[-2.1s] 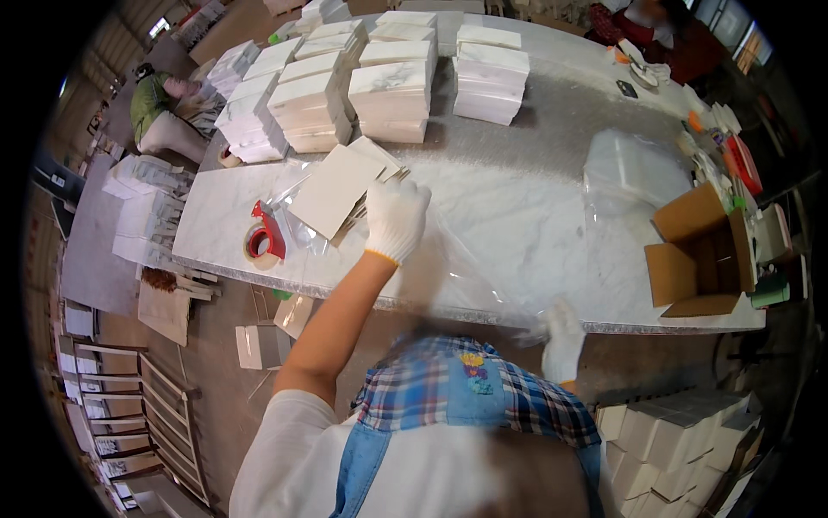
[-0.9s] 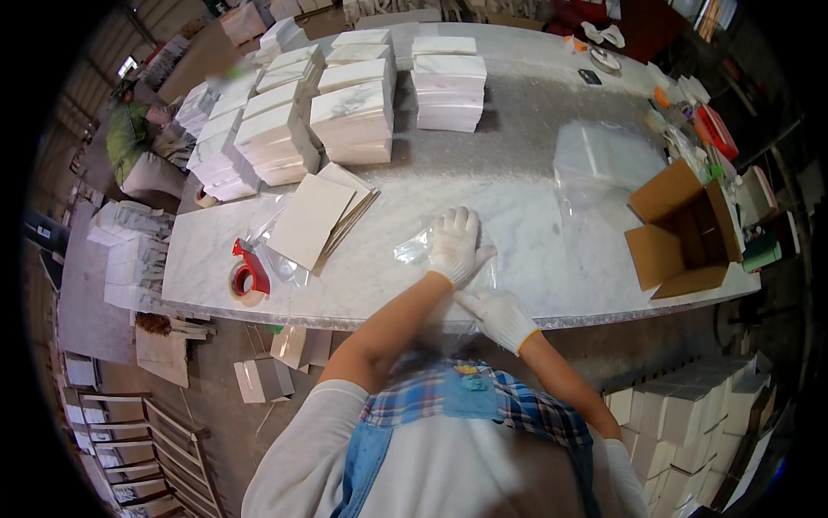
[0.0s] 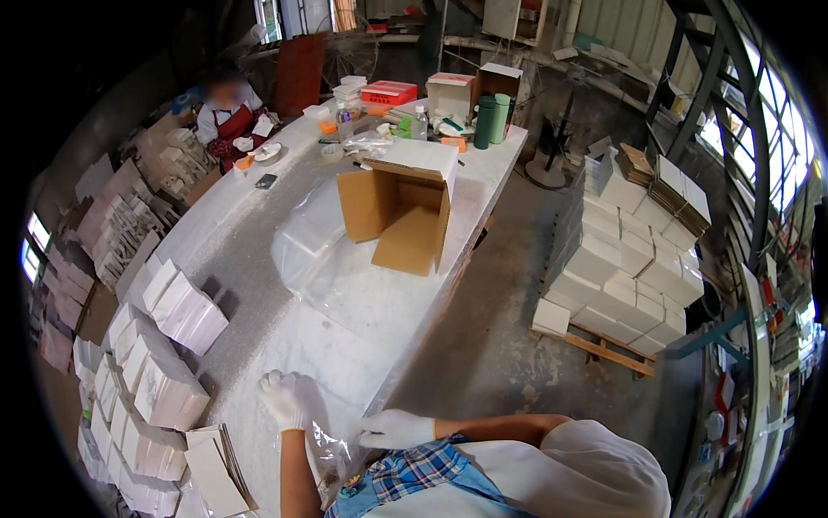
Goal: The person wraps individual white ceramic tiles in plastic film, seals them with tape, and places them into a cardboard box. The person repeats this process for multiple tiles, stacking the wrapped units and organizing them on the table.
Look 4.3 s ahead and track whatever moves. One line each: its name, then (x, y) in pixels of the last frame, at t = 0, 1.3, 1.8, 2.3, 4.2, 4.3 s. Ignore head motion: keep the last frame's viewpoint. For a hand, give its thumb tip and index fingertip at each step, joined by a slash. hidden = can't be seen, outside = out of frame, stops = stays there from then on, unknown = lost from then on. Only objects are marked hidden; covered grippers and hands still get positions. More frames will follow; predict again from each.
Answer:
clear plastic film sheet: (323, 434) (300, 418) (283, 419) (300, 403) (287, 390) (291, 391)
left hand: (294, 381)/(294, 378) (311, 385)/(296, 386) (325, 393)/(300, 385) (328, 396)/(308, 385) (190, 391)/(180, 377) (207, 396)/(199, 384)
right hand: (362, 440)/(353, 435) (401, 451)/(394, 449) (363, 387)/(376, 384) (279, 386)/(276, 376) (256, 341)/(246, 326) (256, 343)/(247, 328)

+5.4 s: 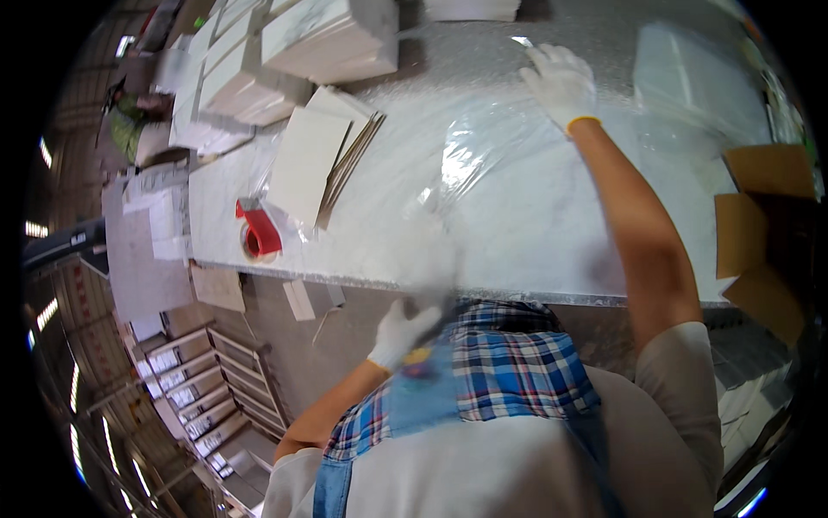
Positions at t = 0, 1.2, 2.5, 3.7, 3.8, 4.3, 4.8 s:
clear plastic film sheet: (476, 162) (471, 135) (497, 186) (503, 156) (498, 155) (503, 146) (498, 167)
left hand: (437, 306)/(414, 294) (393, 144)/(387, 144) (513, 313)/(511, 304) (482, 214)/(481, 207) (516, 199)/(518, 190) (556, 246)/(577, 219) outside
right hand: (527, 69)/(532, 50) (530, 72)/(542, 36) (526, 92)/(523, 71) (536, 90)/(530, 74) stops

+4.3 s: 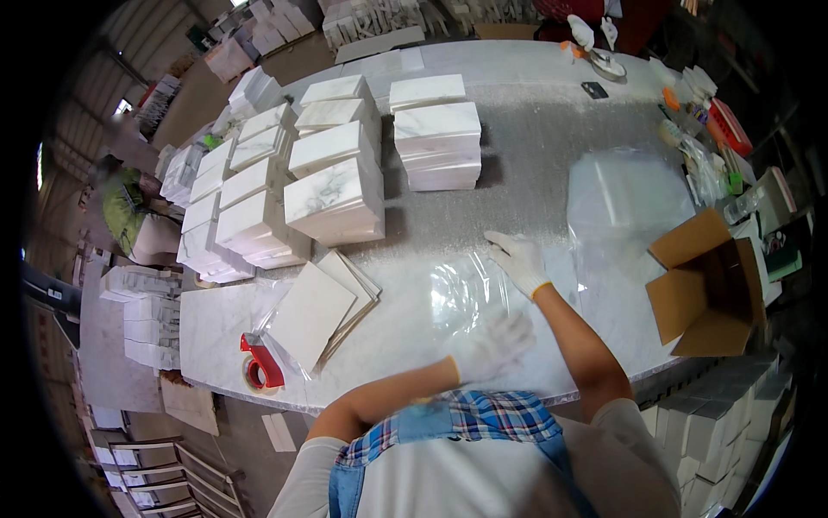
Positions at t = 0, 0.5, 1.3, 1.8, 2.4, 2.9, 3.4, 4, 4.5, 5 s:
clear plastic film sheet: (471, 298) (468, 314) (470, 319) (464, 330) (470, 337) (468, 340) (468, 340) (471, 343) (468, 351) (467, 352)
white marble-look tile: (436, 120) (440, 117) (467, 224) (479, 300) (470, 309) stops
left hand: (521, 367)/(534, 343) (441, 144)/(451, 105) (460, 248)/(472, 197) (476, 325)/(485, 284) (443, 290)/(419, 234) (440, 309)/(439, 308) (441, 295)/(437, 287) (446, 307)/(444, 304) (445, 325)/(443, 323) (437, 348)/(437, 342)
right hand: (493, 250)/(489, 236) (490, 250)/(486, 238) (492, 250)/(489, 238) (492, 250)/(488, 236) (501, 283)/(495, 268) (504, 312)/(497, 300) (476, 297)/(475, 281) (493, 306)/(487, 301) (496, 325)/(488, 319) (499, 341)/(491, 334)

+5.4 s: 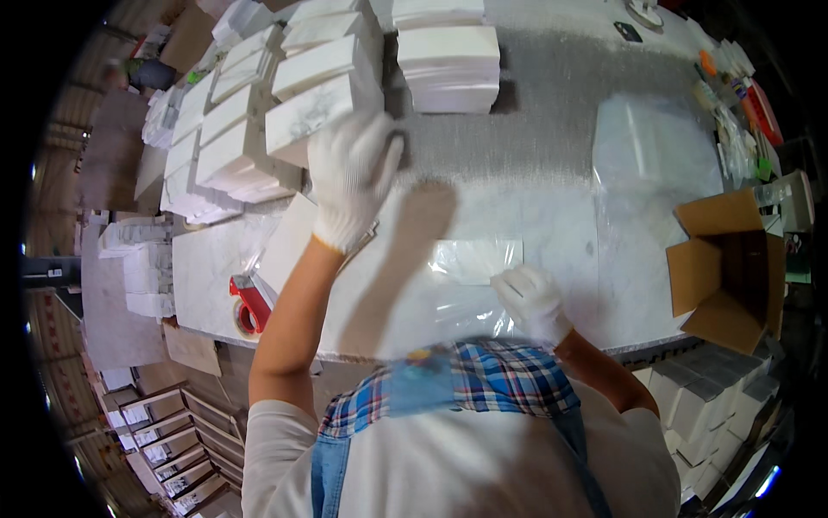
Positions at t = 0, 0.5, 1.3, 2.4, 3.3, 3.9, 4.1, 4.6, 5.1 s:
clear plastic film sheet: (474, 295) (471, 282) (475, 308) (478, 306) (484, 223) (472, 249) (460, 221) (457, 215) (451, 215)
white marble-look tile: (448, 44) (449, 43) (484, 246) (489, 265) (480, 266) stops
left hand: (400, 156)/(391, 133) (443, 71)/(470, 24) (484, 271)/(484, 218) (483, 285)/(491, 238) (456, 231)/(458, 228) (447, 231)/(447, 227) (445, 233)/(445, 231) (438, 229)/(441, 232) (439, 228)/(434, 236)
right hand: (506, 298)/(498, 284) (506, 300)/(499, 289) (508, 306)/(504, 290) (477, 363)/(470, 362) (542, 155)/(529, 136) (498, 243)/(500, 238) (506, 224)/(505, 224) (512, 220)/(511, 218) (509, 220)/(512, 224)

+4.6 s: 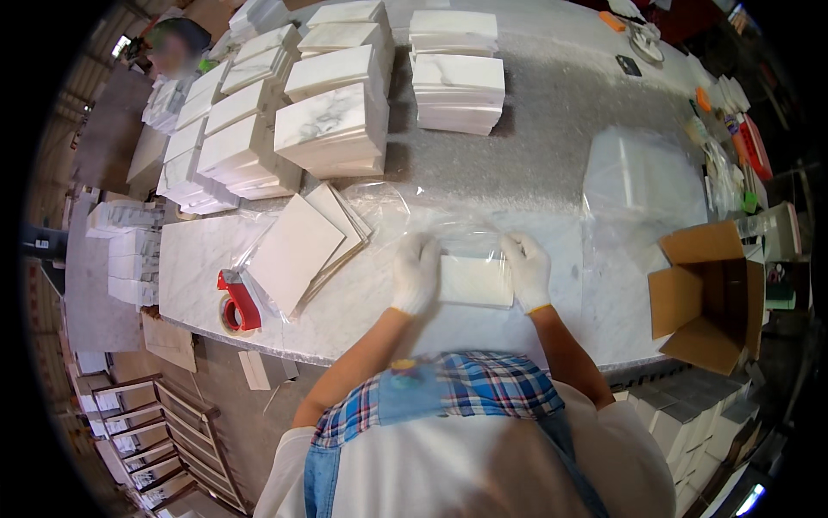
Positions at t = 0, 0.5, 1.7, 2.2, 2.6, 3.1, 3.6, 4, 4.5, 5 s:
clear plastic film sheet: (453, 231) (447, 229) (455, 231) (450, 217) (451, 215) (457, 192) (491, 190) (496, 335) (468, 320) (472, 309)
white marble-look tile: (458, 73) (458, 73) (467, 82) (479, 283) stops
left hand: (434, 242)/(436, 245) (435, 241)/(428, 248) (456, 110)/(458, 64) (476, 312)/(475, 260) (475, 307)/(481, 254) (456, 231)/(426, 195) (480, 143)/(485, 147) (455, 364)/(465, 349) (445, 373)/(443, 365) (441, 234)/(432, 218)
right hand: (505, 240)/(503, 238) (502, 240)/(504, 243) (495, 242)/(499, 243) (496, 237)/(500, 241) (494, 240)/(497, 241) (488, 170)/(487, 159) (527, 172)/(526, 160) (535, 351)/(527, 343) (487, 385)/(478, 384) (469, 356)/(471, 346)

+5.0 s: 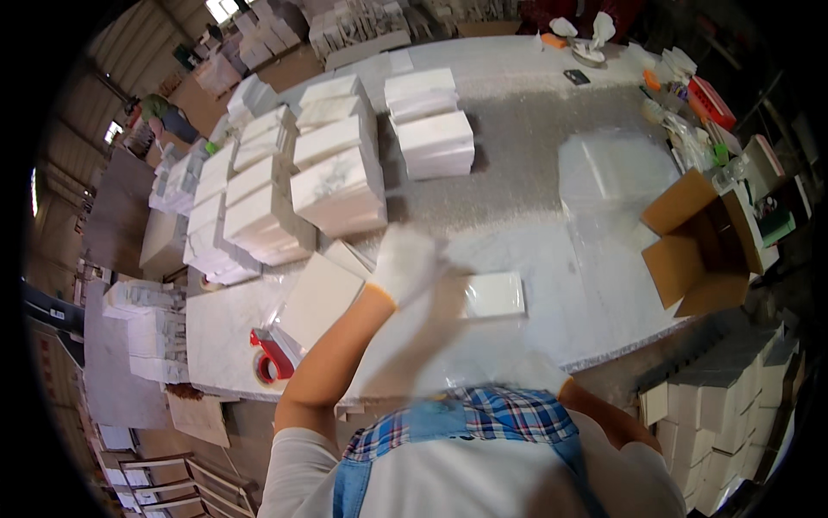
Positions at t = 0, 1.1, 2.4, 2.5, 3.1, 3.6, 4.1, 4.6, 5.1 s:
clear plastic film sheet: (489, 330) (476, 336) (501, 283) (487, 260) (473, 273) (470, 274) (471, 272) (471, 250) (475, 230)
white marble-look tile: (433, 131) (472, 224) (484, 293) (484, 293) (484, 293) (484, 293) (484, 293) hidden hidden
white marble-look tile: hidden (432, 136) (432, 136) (432, 136) (432, 136) (434, 139) (456, 177) (490, 288) (493, 287)
left hand: (444, 262)/(433, 249) (466, 250)/(459, 206) (460, 342)/(463, 278) (464, 298)/(459, 264) (435, 210)/(423, 188) (434, 162)/(430, 125) (450, 204)/(444, 157) (487, 317)/(477, 265) (488, 304)/(463, 243)
right hand: (496, 373)/(496, 365) (495, 376)/(496, 368) (516, 275)/(507, 268) (508, 243)/(502, 240) (489, 243)/(491, 243) (489, 245)/(488, 244) (487, 241)/(486, 243) (485, 235)/(489, 239) (497, 217)/(495, 221)

